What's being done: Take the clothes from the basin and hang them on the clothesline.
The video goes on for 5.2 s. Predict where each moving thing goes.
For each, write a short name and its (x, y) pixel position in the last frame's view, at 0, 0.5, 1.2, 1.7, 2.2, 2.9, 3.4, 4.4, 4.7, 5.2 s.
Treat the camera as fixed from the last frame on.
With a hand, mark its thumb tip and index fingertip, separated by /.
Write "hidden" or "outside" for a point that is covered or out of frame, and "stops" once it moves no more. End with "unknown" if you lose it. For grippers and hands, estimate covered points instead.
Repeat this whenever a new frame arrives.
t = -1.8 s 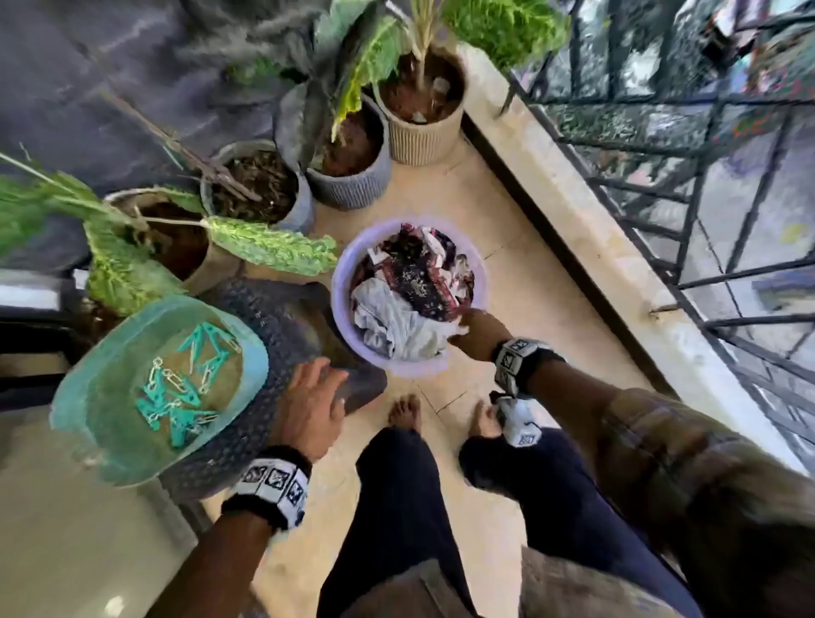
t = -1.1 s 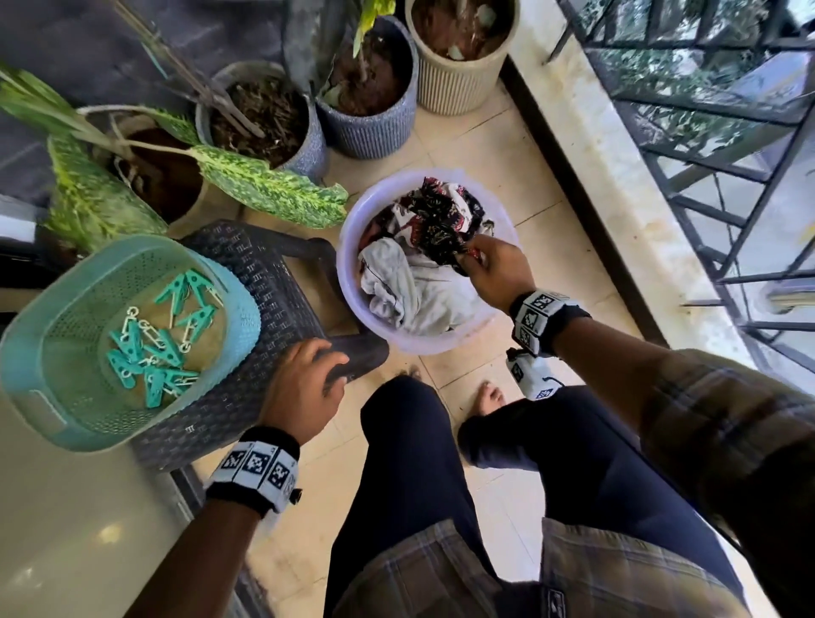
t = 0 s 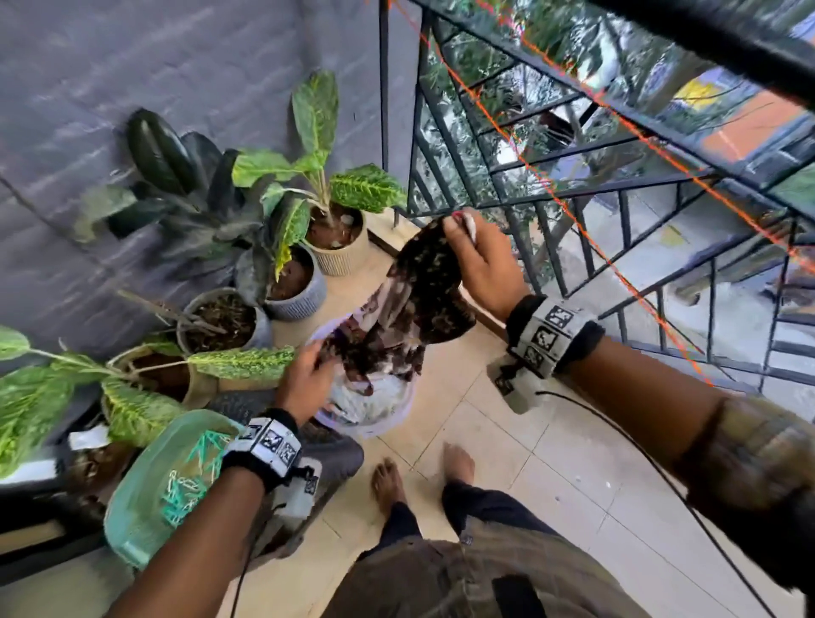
elephant-print patterned shorts: (401, 306) (359, 323) (327, 319) (357, 348) (374, 339) (338, 367) (346, 349) (437, 354) (455, 368) (588, 338)
left hand: (335, 355)/(335, 342) (314, 301)/(329, 279) (269, 346)/(275, 301) (339, 376)/(320, 340) (324, 350)/(321, 343) (294, 339)/(339, 330) (318, 329)/(332, 277) (419, 320)/(441, 307) (473, 359)/(477, 315) (526, 421)/(494, 358)
right hand: (446, 223)/(449, 243) (418, 319)/(412, 322) (383, 307)/(377, 289) (397, 312)/(338, 307) (393, 285)/(377, 272) (347, 326)/(303, 294) (358, 309)/(343, 294) (478, 341)/(485, 304) (480, 347)/(477, 320) (720, 365)/(732, 353)

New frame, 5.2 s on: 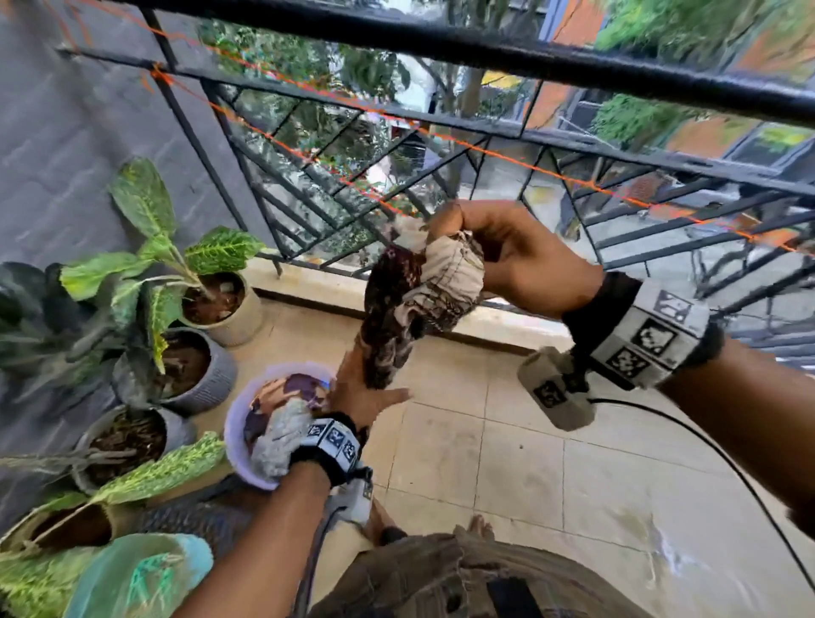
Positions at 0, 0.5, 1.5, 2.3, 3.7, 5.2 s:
elephant-print patterned shorts: (405, 296) (636, 328) (733, 136) (679, 297) (627, 291) outside
left hand: (415, 387)/(378, 349) (470, 437)/(468, 429) outside (638, 277)/(641, 267) (592, 255)/(611, 251) (702, 309)/(686, 293)
right hand: (433, 272)/(435, 260) outside (745, 265)/(761, 251) (811, 286)/(795, 279) (693, 331)/(684, 321) outside

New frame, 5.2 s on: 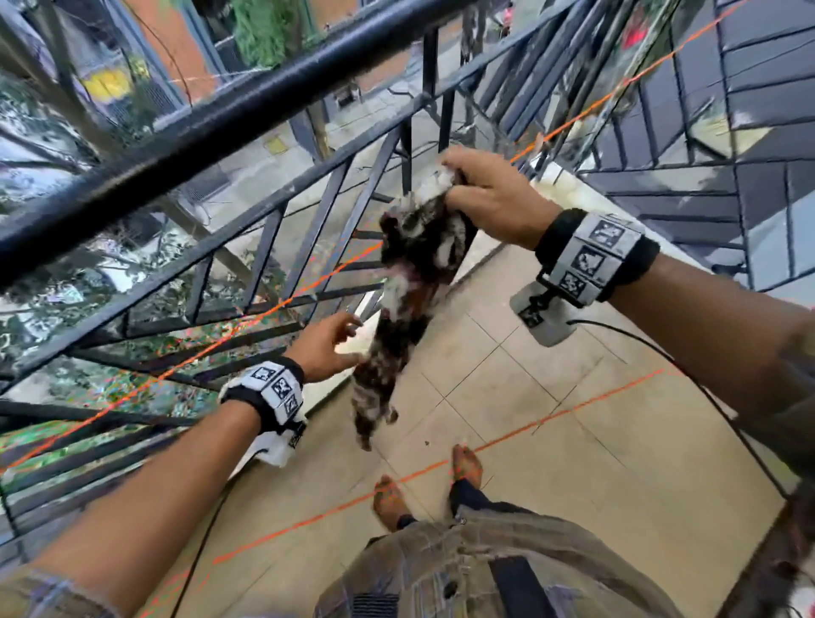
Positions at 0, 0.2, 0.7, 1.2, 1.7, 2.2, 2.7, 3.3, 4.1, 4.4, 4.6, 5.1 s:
elephant-print patterned shorts: (407, 293) (422, 332) (419, 292) (397, 288) (371, 189) (360, 255) (384, 262) (400, 275) (404, 275) (380, 264) (370, 268) (352, 294)
left hand: (377, 361)/(362, 332) (408, 309)/(388, 257) (314, 271)/(343, 267) (238, 302)/(230, 345) (14, 148)/(53, 128) (271, 221)/(272, 236) (319, 292)/(310, 295) (316, 316)/(315, 326) (298, 331)/(311, 336) (184, 270)/(202, 293) (224, 307)/(208, 320) (208, 377)/(207, 376)
right hand: (445, 207)/(437, 205) (404, 235)/(402, 240) (439, 213)/(423, 185) (502, 200)/(487, 198) outside (425, 146)/(419, 138) (433, 205)/(426, 196) (464, 233)/(472, 217) (491, 193)/(497, 204) (489, 88)/(493, 96) (481, 139)/(474, 130) (385, 292)/(381, 294)

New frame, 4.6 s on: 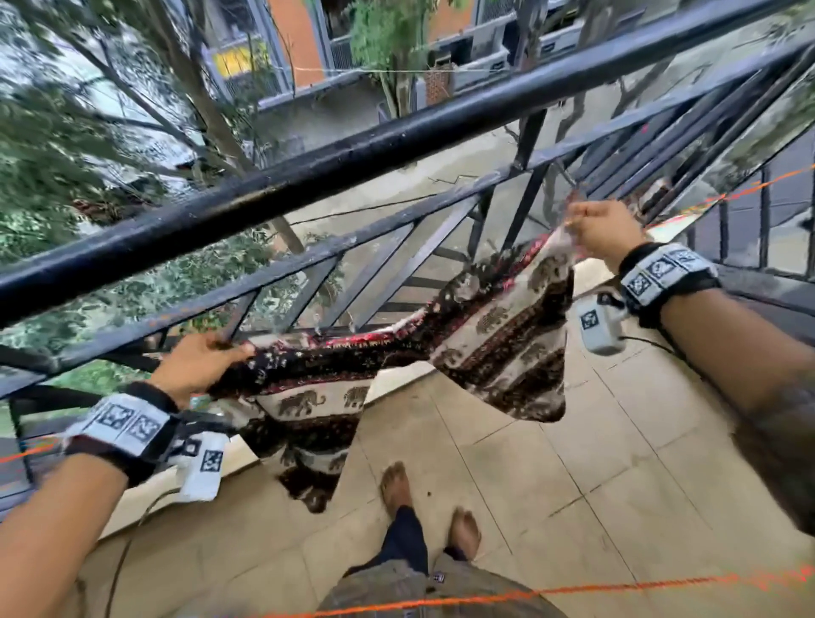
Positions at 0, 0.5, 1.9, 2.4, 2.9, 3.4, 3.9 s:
elephant-print patterned shorts: (414, 338) (389, 355) (346, 389) (381, 356) (395, 365) (406, 373) (461, 344)
left hand: (260, 346)/(243, 351) (227, 411)/(226, 412) (194, 353)/(170, 369) (251, 389)/(241, 378) (413, 388)/(391, 381) (409, 384)/(399, 409) (399, 326)/(395, 326)
right hand: (568, 227)/(563, 217) (423, 366)/(419, 366) (368, 276)/(368, 272) (452, 292)/(452, 299) (518, 322)/(524, 310) (546, 315)/(556, 326) (548, 241)/(555, 247)

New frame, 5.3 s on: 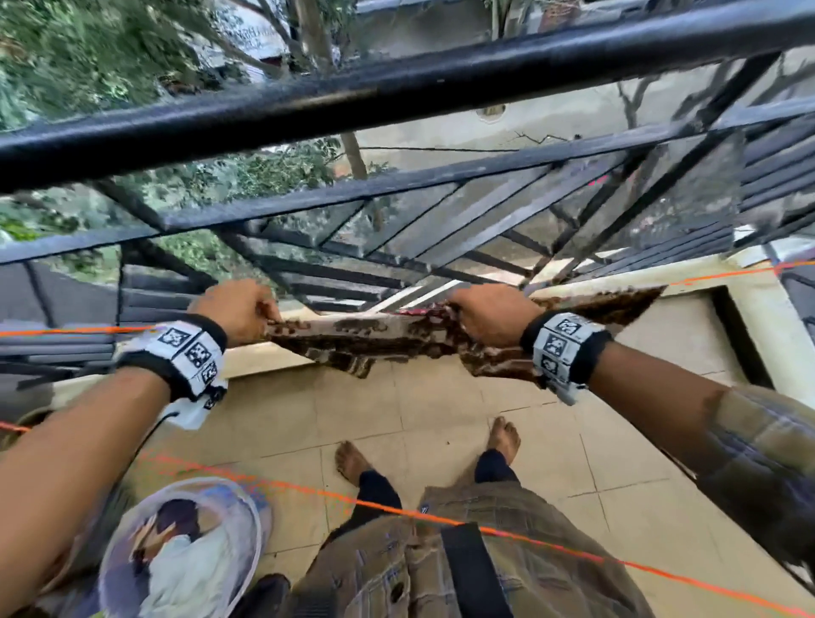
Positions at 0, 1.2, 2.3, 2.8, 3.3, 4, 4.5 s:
elephant-print patterned shorts: (433, 338) (211, 340) outside outside outside outside (27, 345)
left hand: (257, 322)/(275, 323) (4, 351)/(51, 325) outside outside outside outside outside
right hand: (460, 317)/(444, 309) (172, 314)/(167, 309) outside outside outside outside outside

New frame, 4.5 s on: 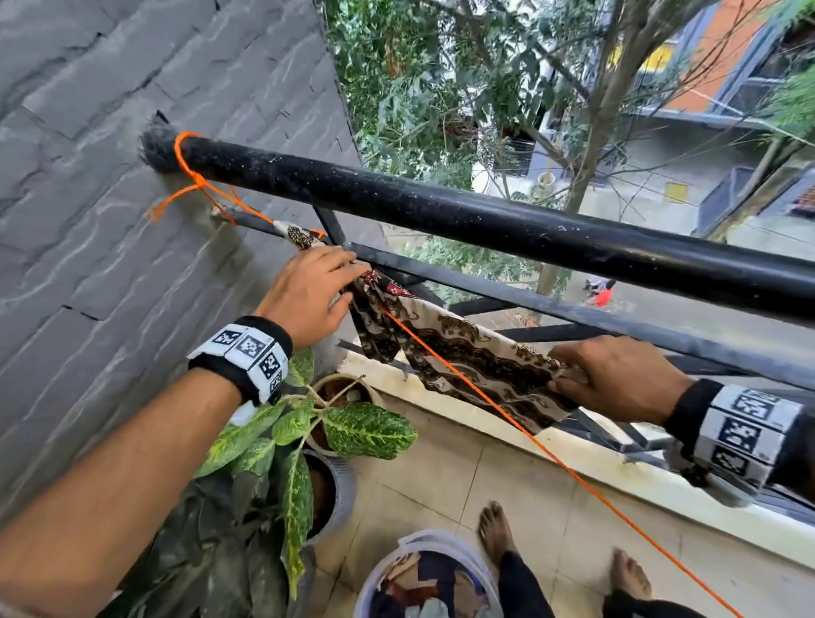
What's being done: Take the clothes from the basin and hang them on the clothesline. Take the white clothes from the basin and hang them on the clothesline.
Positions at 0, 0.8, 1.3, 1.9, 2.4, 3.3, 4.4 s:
elephant-print patterned shorts: (439, 347) (485, 370) stops
white garment: (430, 610) (430, 610) (430, 610) (430, 610) outside outside outside
left hand: (344, 296)/(360, 270) (485, 591)/(477, 549) outside outside outside outside outside
right hand: (552, 380)/(557, 367) (614, 491)/(603, 461) outside outside outside outside outside

